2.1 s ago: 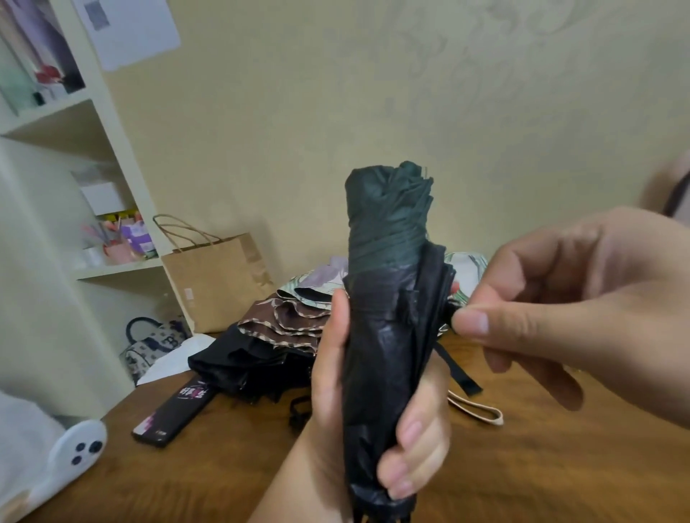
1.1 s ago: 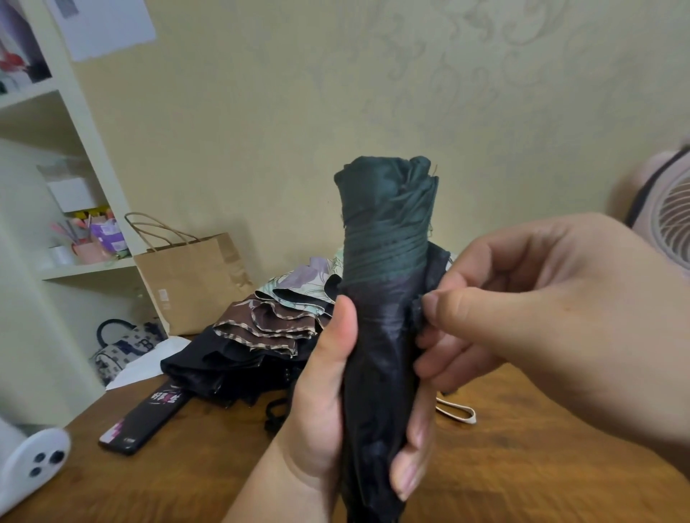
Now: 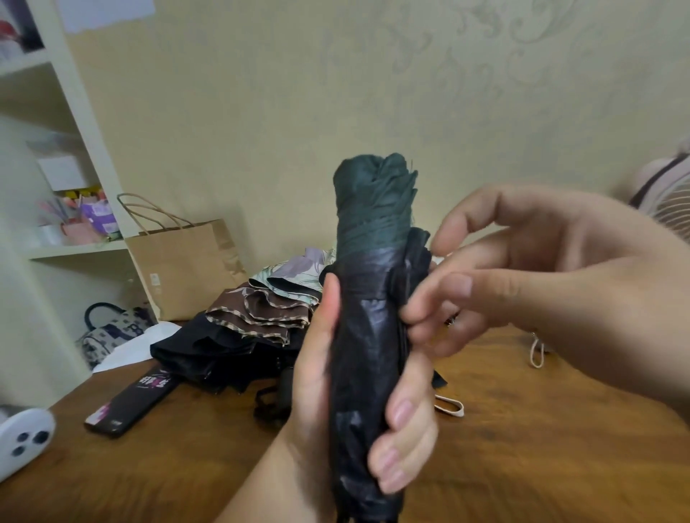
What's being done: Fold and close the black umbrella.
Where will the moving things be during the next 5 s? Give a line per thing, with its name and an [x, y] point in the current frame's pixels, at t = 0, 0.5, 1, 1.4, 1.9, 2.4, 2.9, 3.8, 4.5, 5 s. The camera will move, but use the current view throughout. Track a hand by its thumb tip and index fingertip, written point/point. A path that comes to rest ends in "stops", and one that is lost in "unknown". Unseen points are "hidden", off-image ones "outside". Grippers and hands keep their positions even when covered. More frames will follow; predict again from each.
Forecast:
black folding umbrella with dark green tip: [369, 340] [386, 348] [401, 357] [407, 368] [361, 367] [286, 341] [289, 353] [462, 356] [457, 407] [443, 406]
right hand: [422, 299]/[439, 270] [421, 293]/[414, 288] [405, 300]/[402, 269] [407, 305]/[414, 285] [374, 327]/[372, 348] [361, 397]/[368, 347] [330, 414]/[327, 359] [435, 319]/[464, 329] [435, 251]/[420, 242] [447, 245]/[428, 257]

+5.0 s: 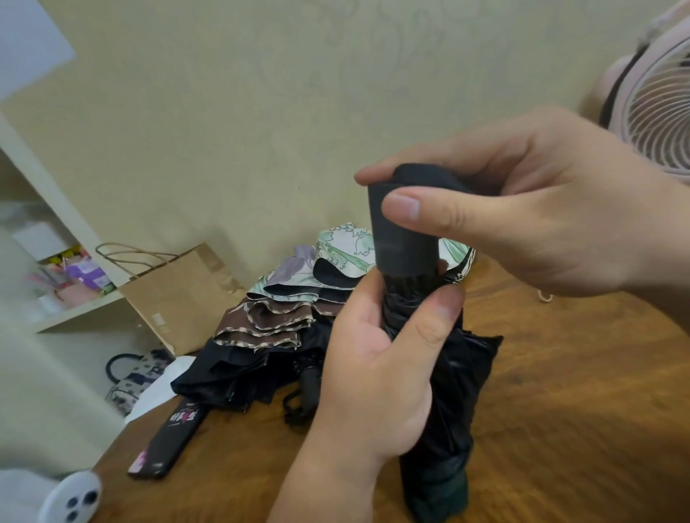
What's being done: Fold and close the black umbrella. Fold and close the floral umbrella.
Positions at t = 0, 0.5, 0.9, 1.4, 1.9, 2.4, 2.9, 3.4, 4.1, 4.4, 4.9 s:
black folding umbrella with dark green tip: [447, 367] [442, 370] [423, 328] [460, 322] [441, 379] [407, 297] [392, 353] [503, 238] [553, 236] stops
white, green and purple floral umbrella: [334, 264] [334, 264] [334, 264] [334, 264] [334, 264] [334, 264] [334, 264] [334, 264] [334, 264] [334, 264] [316, 272]
left hand: [454, 292]/[452, 269] [474, 289]/[425, 253] [482, 324]/[422, 268] [485, 354]/[432, 363] [463, 363]/[477, 397] [354, 276]/[373, 258] [322, 278]/[356, 294] [447, 333]/[426, 302] [463, 336]/[469, 337] [389, 318]/[395, 326] [341, 321]/[345, 323]
right hand: [411, 206]/[395, 223] [393, 226]/[373, 204] [401, 204]/[406, 209] [435, 197]/[443, 217] [475, 329]/[395, 304] [434, 371]/[448, 371] [413, 402]/[418, 372] [475, 247]/[506, 253] [531, 263]/[580, 256] [414, 315]/[435, 323] [381, 315]/[391, 321]

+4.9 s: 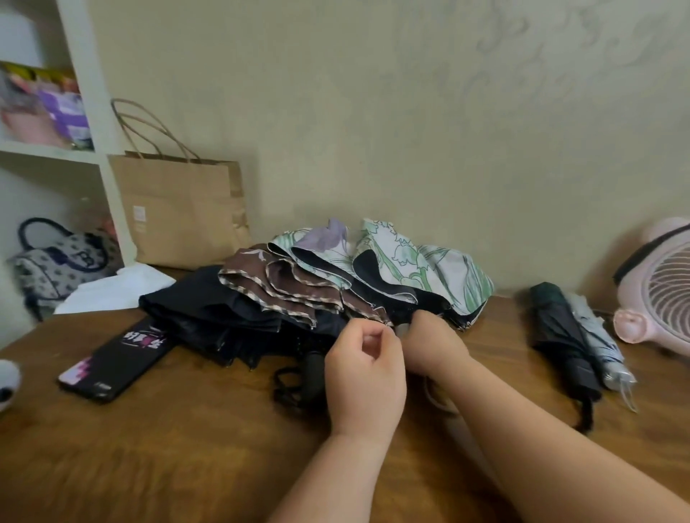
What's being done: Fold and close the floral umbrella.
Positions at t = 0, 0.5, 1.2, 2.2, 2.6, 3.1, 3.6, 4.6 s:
white, green and purple floral umbrella: [383, 270] [458, 251] [500, 292] [482, 351] [477, 360] [464, 352] [471, 352] [591, 462]
left hand: [385, 329]/[395, 335] [384, 327]/[393, 334] [460, 332]/[452, 321] [512, 350]/[524, 318] [552, 288]/[524, 287] [549, 225]/[562, 239] [541, 233]/[508, 248] outside/[384, 442]
right hand: [399, 332]/[410, 343] [496, 291]/[474, 307] [551, 355]/[561, 380] [508, 409]/[523, 409] [523, 407]/[524, 392] [522, 407]/[529, 384] [487, 421]/[500, 399] [613, 318]/[625, 300]

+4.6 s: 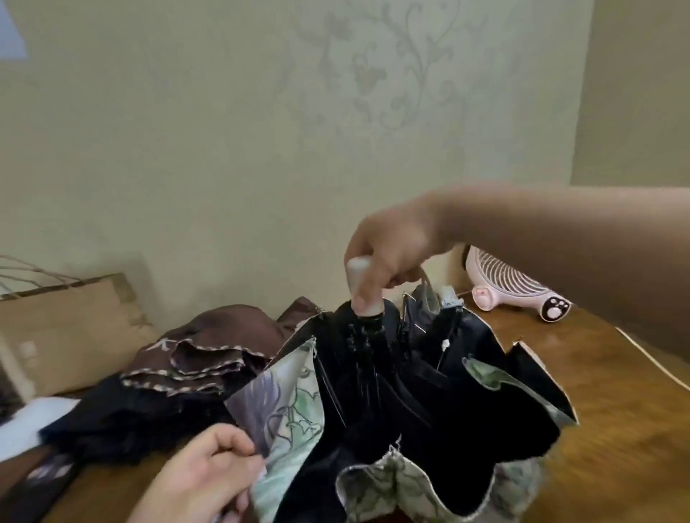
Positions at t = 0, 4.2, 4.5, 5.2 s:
white, green and purple floral umbrella: [399, 415] [407, 393] [408, 391] [412, 387]
left hand: [268, 499]/[255, 466] [344, 372]/[360, 357] [322, 371]/[285, 337] [324, 322]/[347, 339]

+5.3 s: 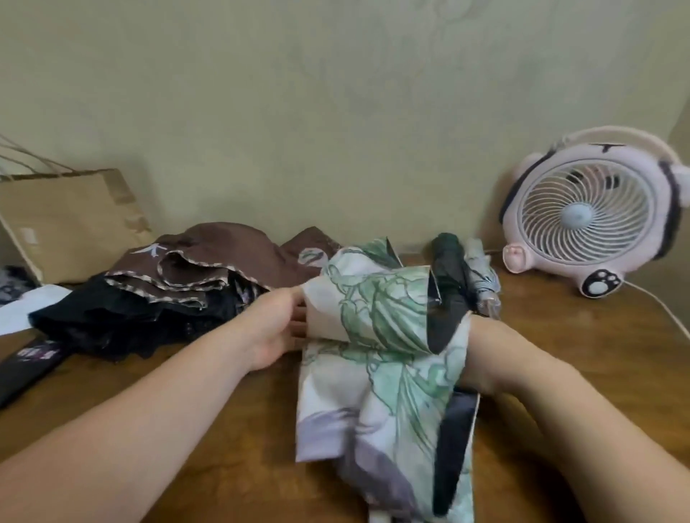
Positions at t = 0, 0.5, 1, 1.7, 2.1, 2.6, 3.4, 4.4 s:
white, green and purple floral umbrella: [386, 361] [396, 375] [393, 386] [396, 336] [397, 329] [395, 342] [385, 404] [352, 362]
left hand: [319, 269]/[333, 287] outside/[384, 413] [373, 326]/[346, 329] [375, 312]/[383, 320] [396, 343]/[383, 344] [381, 383]/[388, 355] [333, 354]/[304, 337] [350, 360]/[346, 314]
right hand: [430, 372]/[425, 347] [491, 291]/[509, 236] [457, 344]/[457, 257] [424, 337]/[422, 335] [422, 321]/[419, 313] [423, 314]/[423, 322] outside/[440, 456] [433, 342]/[453, 314]

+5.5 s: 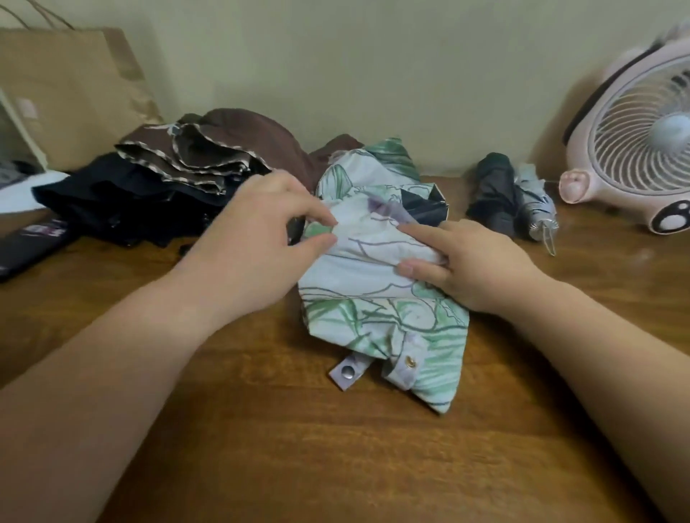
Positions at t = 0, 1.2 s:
white, green and purple floral umbrella: [383, 264] [387, 250]
left hand: [335, 232]/[336, 229] [423, 385]/[324, 246]

